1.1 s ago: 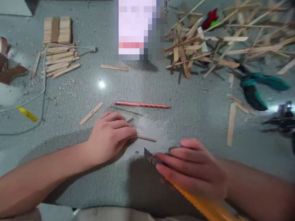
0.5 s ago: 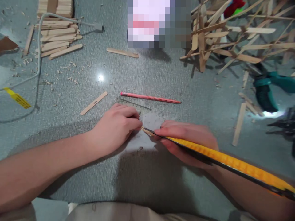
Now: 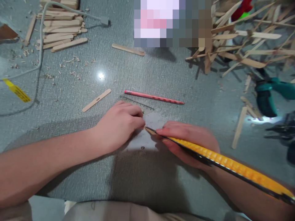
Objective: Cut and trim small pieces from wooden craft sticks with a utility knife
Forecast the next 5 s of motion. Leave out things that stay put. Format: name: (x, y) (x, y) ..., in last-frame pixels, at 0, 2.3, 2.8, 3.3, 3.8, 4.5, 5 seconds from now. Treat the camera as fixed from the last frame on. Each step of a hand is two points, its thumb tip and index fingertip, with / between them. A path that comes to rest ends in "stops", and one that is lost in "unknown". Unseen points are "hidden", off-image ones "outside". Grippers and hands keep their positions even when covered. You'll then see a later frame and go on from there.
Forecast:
yellow and black utility knife: (220, 163) (201, 215) (212, 197) (224, 176) (238, 154) (217, 162) (212, 160)
wooden craft stick: (147, 130) (162, 159) (158, 140) (153, 122) (147, 125) (144, 129) (144, 129)
left hand: (141, 123)/(141, 130) (149, 156)/(141, 163) unknown
right hand: (164, 139)/(156, 137) (166, 172)/(161, 184) unknown

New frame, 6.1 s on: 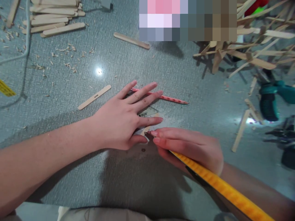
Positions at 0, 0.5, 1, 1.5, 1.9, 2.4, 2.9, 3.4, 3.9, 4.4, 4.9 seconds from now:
yellow and black utility knife: (214, 181) (216, 178) (216, 178) (210, 179) (219, 170) (212, 180) (231, 172) (261, 165) (276, 168) (264, 163) (261, 161)
wooden craft stick: (145, 131) (146, 130) (146, 130) (146, 130) (146, 130) (146, 130) (146, 130) (155, 130) (151, 131) (152, 125) (151, 126)
left hand: (148, 139)/(160, 120) (145, 139)/(160, 121) (150, 140)/(160, 122) (151, 138)/(161, 121) (146, 140)/(161, 120) (148, 138)/(160, 121) (146, 143)/(162, 119) (152, 149)/(141, 130) (143, 130)/(141, 130) (144, 124)/(141, 123) (145, 125)/(143, 123)
right hand: (160, 146)/(152, 149) (161, 144)/(157, 145) (158, 147)/(154, 147) (159, 147)/(156, 149) (160, 143)/(156, 144) (159, 147)/(155, 148) (166, 143)/(163, 144) (178, 136)/(178, 140) (182, 138)/(187, 140) (180, 139)/(190, 144) (175, 139)/(183, 138)

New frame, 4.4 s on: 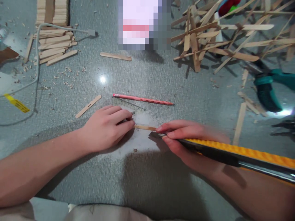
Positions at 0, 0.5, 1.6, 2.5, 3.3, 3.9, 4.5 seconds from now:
yellow and black utility knife: (228, 154) (223, 152) (214, 159) (232, 152) (227, 160) (211, 162) (205, 161)
wooden craft stick: (140, 127) (139, 128) (138, 134) (141, 124) (137, 144) (139, 132) (140, 131)
left hand: (132, 127)/(131, 126) (133, 128)/(133, 126) (133, 130)/(134, 134) (132, 130)/(134, 128) (136, 137)/(137, 135) (135, 130)/(135, 132) (135, 128)/(136, 132)
right hand: (163, 138)/(167, 141) (158, 139)/(162, 137) (157, 141)/(157, 143) (171, 133)/(177, 133) (163, 138)/(167, 139) (153, 141)/(152, 142) (154, 140)/(151, 142)

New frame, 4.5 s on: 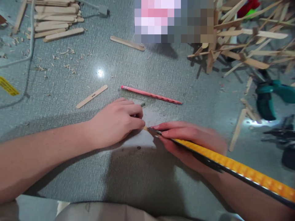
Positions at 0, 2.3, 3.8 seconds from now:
yellow and black utility knife: (223, 163) hidden (209, 180)

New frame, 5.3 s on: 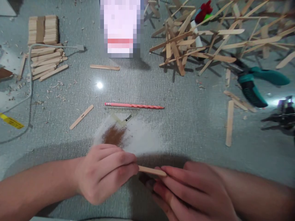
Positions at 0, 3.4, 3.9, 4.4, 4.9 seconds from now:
yellow and black utility knife: (150, 184) hidden (155, 199) (163, 200) (175, 201)
wooden craft stick: (144, 169) (142, 173) (142, 182) (144, 194) (145, 195)
left hand: (128, 175)/(135, 169) (133, 175)/(129, 176) (131, 182)/(128, 192) (119, 185)/(132, 193) (129, 188)/(128, 191)

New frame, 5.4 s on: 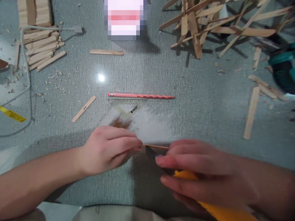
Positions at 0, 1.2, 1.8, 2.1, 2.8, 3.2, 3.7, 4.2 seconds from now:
yellow and black utility knife: (205, 200) (230, 169) (223, 161) (225, 163) (205, 150) (200, 150) (196, 155) (193, 157)
wooden craft stick: (147, 147) (135, 137) (138, 137) stops
left hand: (137, 147)/(141, 146) (132, 136)/(132, 141) (132, 135)/(133, 140) (132, 136)/(134, 139) (133, 132)/(134, 136) stops
right hand: (166, 182)/(164, 184) (178, 153)/(176, 155) (176, 148)/(171, 149) (171, 150)/(166, 151) (162, 140)/(157, 140) (161, 141)/(154, 141) (158, 145)/(150, 145) (158, 146)/(151, 144)

